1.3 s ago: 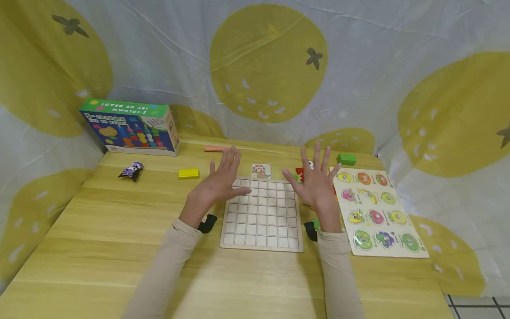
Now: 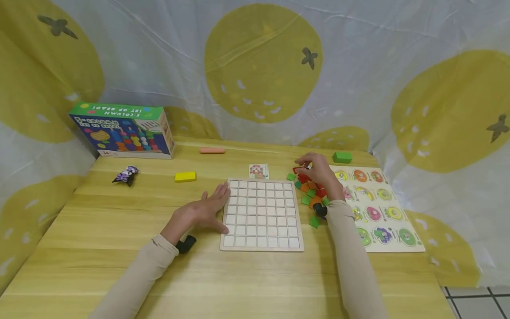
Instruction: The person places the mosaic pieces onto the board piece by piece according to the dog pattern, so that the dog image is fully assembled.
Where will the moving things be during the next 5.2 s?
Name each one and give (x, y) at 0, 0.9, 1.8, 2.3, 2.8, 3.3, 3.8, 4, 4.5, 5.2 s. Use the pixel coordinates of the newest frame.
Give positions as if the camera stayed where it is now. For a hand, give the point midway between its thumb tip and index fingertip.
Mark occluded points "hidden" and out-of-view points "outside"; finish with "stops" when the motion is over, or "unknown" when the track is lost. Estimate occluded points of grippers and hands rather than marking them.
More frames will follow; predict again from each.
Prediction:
red quarter-circle tile: hidden hidden (265, 173) (249, 182) (244, 186) stops
right hand: (292, 167) (291, 173) (260, 171) (244, 180) (239, 183) (238, 183) (242, 180) (265, 172) (311, 172) (311, 177)

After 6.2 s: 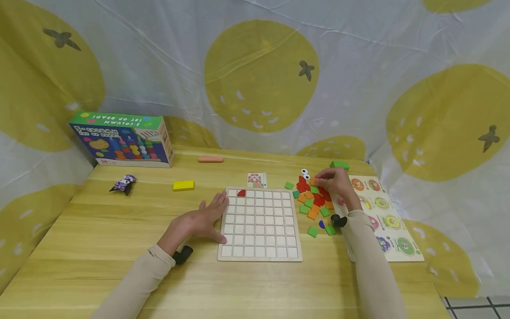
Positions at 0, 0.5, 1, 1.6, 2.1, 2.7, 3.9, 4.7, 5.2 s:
orange square tile: (314, 182) (289, 184) (256, 192) (250, 193) stops
red quarter-circle tile: hidden hidden (302, 180) (302, 180) (302, 180) (302, 180) (303, 181) (277, 184) (261, 191)
right hand: (310, 180) (286, 183) (252, 190) (246, 191) (248, 189) (298, 182) (301, 185) (272, 183) (255, 189)

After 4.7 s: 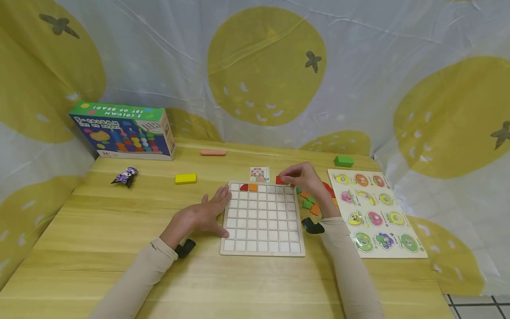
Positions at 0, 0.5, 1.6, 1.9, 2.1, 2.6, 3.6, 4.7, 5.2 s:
red quarter-circle tile: (280, 180) (264, 186) (262, 189) stops
red quarter-circle tile: hidden hidden hidden hidden hidden hidden (305, 185) (252, 192) (236, 197)
red fan-shaped tile: hidden (305, 175) (305, 175) (305, 175) (305, 175) (305, 174) (290, 175) stops
right hand: (275, 178) (259, 184) (261, 182) (287, 172) (298, 171) (300, 175) (296, 181) (245, 189) (231, 193)

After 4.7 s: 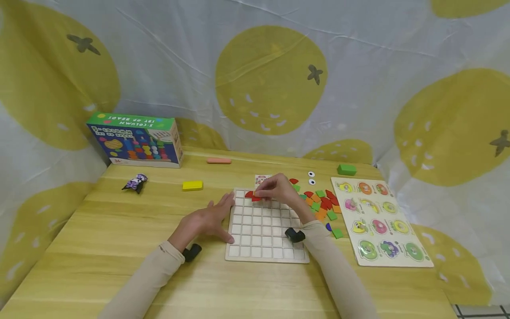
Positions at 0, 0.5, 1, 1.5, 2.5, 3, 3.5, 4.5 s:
red quarter-circle tile: (257, 198) (241, 203) stops
round white eye tile: (311, 175) (311, 175) (311, 175) (311, 175) (311, 175) (312, 174) (313, 174) (262, 201)
right hand: (250, 194) (236, 199) (235, 199) (240, 196) (309, 174) (306, 175) (308, 174) (257, 198)

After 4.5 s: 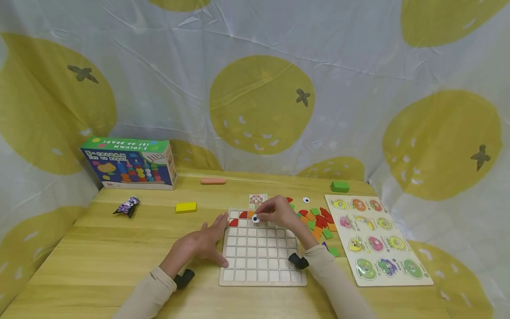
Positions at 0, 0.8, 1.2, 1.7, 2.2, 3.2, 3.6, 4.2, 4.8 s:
round white eye tile: (256, 219) (243, 222) stops
red triangle tile: hidden hidden hidden hidden hidden (323, 210) (320, 204) (269, 207) (253, 222)
right hand: (251, 216) (238, 222) (241, 218) (300, 206) (318, 209) (319, 210) (315, 203) (265, 205) (246, 219)

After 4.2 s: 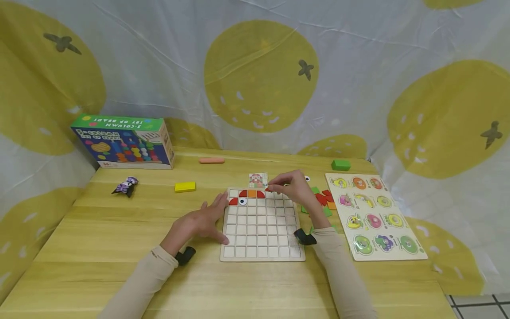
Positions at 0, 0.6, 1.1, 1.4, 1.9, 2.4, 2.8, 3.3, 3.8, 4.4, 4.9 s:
red triangle tile: (269, 189) (252, 203) stops
round white eye tile: (307, 179) (307, 179) (307, 179) (307, 179) hidden hidden hidden (306, 180) (304, 179) (273, 188) (260, 201)
right hand: (264, 187) (246, 200) (246, 201) (245, 202) (272, 180) (286, 178) (299, 175) (301, 181) (298, 179) (267, 187) (255, 199)

